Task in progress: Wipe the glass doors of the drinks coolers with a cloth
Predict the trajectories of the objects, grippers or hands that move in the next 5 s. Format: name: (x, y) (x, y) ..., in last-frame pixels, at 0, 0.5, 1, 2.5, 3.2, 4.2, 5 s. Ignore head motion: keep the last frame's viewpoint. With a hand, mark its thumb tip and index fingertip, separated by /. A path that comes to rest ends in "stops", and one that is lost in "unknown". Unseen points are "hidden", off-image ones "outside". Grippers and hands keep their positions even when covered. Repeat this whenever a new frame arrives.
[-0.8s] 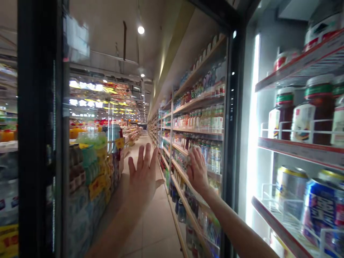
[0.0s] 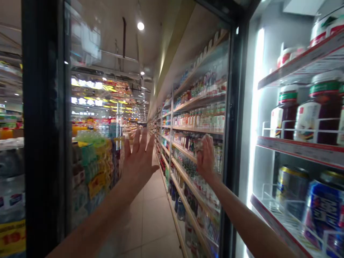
small grey-white cloth: (204, 145) (194, 134) (187, 133) (194, 116) (186, 124) (186, 123) (184, 140)
left hand: (153, 165)/(154, 137) (156, 163)/(155, 135) (156, 159)/(148, 130) (131, 154)/(121, 122) (150, 151)/(144, 120) (150, 151)/(143, 121) unknown
right hand: (201, 154)/(205, 140) (196, 140)/(196, 125) (188, 140)/(185, 126) (191, 122)/(193, 107) (189, 132)/(188, 118) (186, 131)/(184, 117) (186, 147)/(184, 134)

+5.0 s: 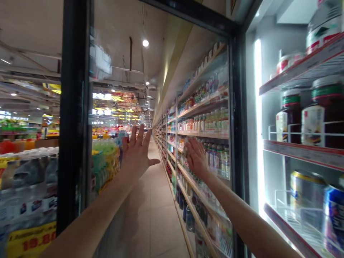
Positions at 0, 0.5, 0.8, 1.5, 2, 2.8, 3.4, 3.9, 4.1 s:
small grey-white cloth: (189, 147) (202, 144) (177, 150) (177, 138) (164, 134) (125, 123) (166, 138) (172, 148) (119, 136)
right hand: (192, 153)/(189, 141) (200, 151)/(203, 138) (182, 160)/(178, 147) (188, 145)/(191, 128) (188, 147)/(193, 131) (180, 146)/(183, 131) (182, 147)/(182, 133) (185, 148)/(186, 133) (183, 147)/(185, 132)

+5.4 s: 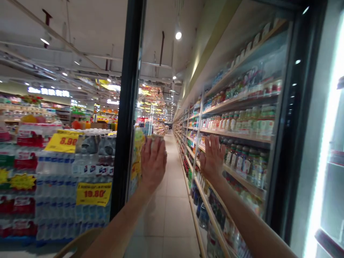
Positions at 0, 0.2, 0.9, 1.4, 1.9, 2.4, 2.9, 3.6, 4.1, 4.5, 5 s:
small grey-white cloth: (155, 143) (183, 171) (174, 173) (180, 170) (163, 141) (164, 131) (195, 147) (162, 108) (163, 98) (171, 101) (171, 95)
left hand: (167, 157)/(167, 144) (179, 179)/(187, 170) (173, 184)/(180, 173) (177, 177)/(185, 168) (172, 156)/(174, 143) (174, 145)/(175, 132) (192, 158)/(200, 149) (169, 118)/(168, 105) (175, 111)/(175, 97) (180, 111)/(183, 100) (181, 105)/(181, 94)

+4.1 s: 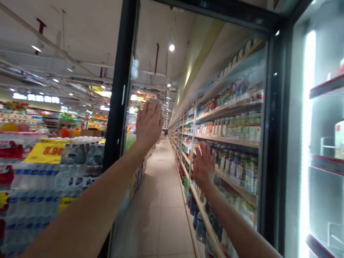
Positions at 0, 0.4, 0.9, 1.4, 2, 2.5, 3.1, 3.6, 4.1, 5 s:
small grey-white cloth: (154, 107) (162, 110) (162, 104) (143, 106) (176, 131) (179, 131) (177, 120) (182, 123) (208, 126) (194, 143)
left hand: (166, 119)/(166, 106) (171, 119)/(173, 109) (172, 114)/(172, 103) (158, 116)/(156, 102) (177, 142)/(183, 131) (179, 142)/(184, 130) (173, 153)/(163, 125) (178, 148)/(166, 124) (177, 148)/(167, 126) (183, 163)/(178, 140)

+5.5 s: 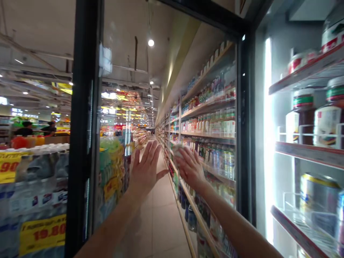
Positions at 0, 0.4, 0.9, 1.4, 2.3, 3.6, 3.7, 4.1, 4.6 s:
small grey-white cloth: (178, 153) (179, 154) (199, 155) (219, 161) (231, 173) (174, 153) (156, 174) (160, 163) (138, 173)
left hand: (168, 167)/(160, 145) (167, 166)/(160, 146) (167, 168)/(161, 150) (172, 178)/(166, 156) (170, 179)/(164, 156) (140, 192)/(129, 171) (137, 193)/(129, 171) (133, 195)/(130, 172) (134, 195)/(129, 173)
right hand: (184, 165)/(177, 156) (187, 165)/(181, 155) (200, 167)/(195, 158) (213, 171)/(213, 159) (223, 181)/(226, 169) (174, 174)/(167, 163) (164, 190)/(155, 183) (166, 180)/(155, 172) (148, 177)/(136, 173)

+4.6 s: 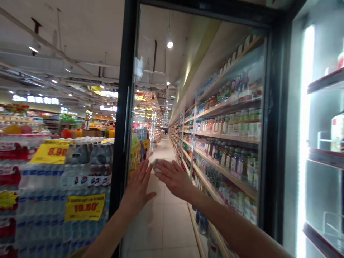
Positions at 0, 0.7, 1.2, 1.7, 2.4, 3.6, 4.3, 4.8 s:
small grey-white cloth: (158, 166) (189, 130) (195, 128) (231, 122) (237, 109) (188, 126) (192, 181) (162, 149)
left hand: (154, 186)/(151, 166) (166, 161)/(160, 138) (182, 151)/(178, 127) (185, 149)/(181, 125) (185, 150)/(180, 126) (198, 145)/(196, 126) (189, 186)/(199, 180) (163, 163)/(169, 151)
right hand: (166, 171)/(156, 166) (192, 141)/(186, 131) (200, 137)/(193, 126) (230, 133)/(227, 122) (234, 120)/(231, 109) (203, 134)/(205, 117) (208, 134)/(208, 119) (201, 137)/(198, 127)

